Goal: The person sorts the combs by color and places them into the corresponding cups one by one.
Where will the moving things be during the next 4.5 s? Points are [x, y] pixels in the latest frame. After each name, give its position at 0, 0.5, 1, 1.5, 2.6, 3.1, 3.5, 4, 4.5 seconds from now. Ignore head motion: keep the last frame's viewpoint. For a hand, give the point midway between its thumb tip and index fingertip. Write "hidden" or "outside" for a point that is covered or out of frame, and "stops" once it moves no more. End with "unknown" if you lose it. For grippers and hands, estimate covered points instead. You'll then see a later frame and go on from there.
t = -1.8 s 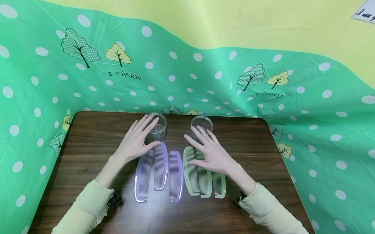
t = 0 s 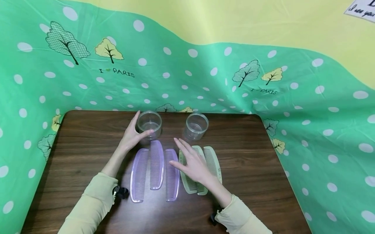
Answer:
right hand: [178, 150] [177, 152] [175, 157] [175, 160] [173, 168] [174, 167] [177, 162] [178, 164] [178, 161]

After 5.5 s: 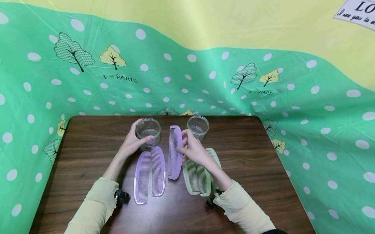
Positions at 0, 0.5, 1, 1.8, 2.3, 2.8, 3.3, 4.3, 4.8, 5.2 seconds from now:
purple comb: [175, 152] [173, 142] [168, 130] [162, 114] [156, 111] [152, 117] [152, 122] [151, 126] stops
right hand: [184, 143] [182, 133] [177, 121] [172, 106] [165, 103] [162, 108] [161, 113] [162, 118] [165, 122] [165, 127]

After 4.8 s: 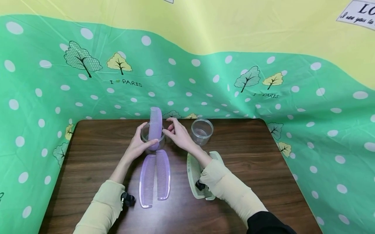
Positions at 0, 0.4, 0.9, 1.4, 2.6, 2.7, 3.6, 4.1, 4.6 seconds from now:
right hand: [170, 125] [170, 130] [171, 138] [169, 149] [167, 164] [167, 164] [167, 165] [167, 164] [167, 161]

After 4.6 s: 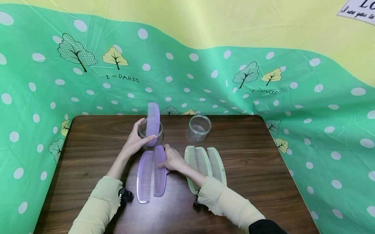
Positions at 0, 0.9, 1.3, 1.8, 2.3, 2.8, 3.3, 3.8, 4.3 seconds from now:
purple comb: [160, 171] [162, 169] [164, 165] [165, 159] [163, 153] [163, 147] [164, 139] [165, 132] [165, 122]
right hand: [165, 157] [167, 154] [169, 150] [171, 144] [171, 138] [171, 132] [173, 124] [175, 117] [174, 107]

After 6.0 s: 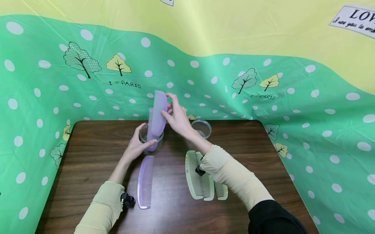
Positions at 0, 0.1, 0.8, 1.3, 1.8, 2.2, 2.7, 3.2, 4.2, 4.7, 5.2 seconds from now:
purple comb: [159, 114] [159, 115] [155, 125] [155, 128] stops
right hand: [169, 102] [168, 104] [164, 112] [164, 116] [164, 119] [167, 121] [169, 123] [169, 136] [160, 155] [155, 161] [153, 164]

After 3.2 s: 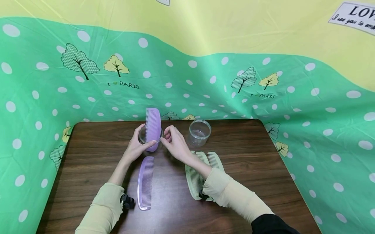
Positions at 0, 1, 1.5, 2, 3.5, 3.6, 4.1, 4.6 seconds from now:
right hand: [168, 137] [159, 156] [155, 162] [152, 165] [153, 171] [152, 171] [152, 169] [155, 165]

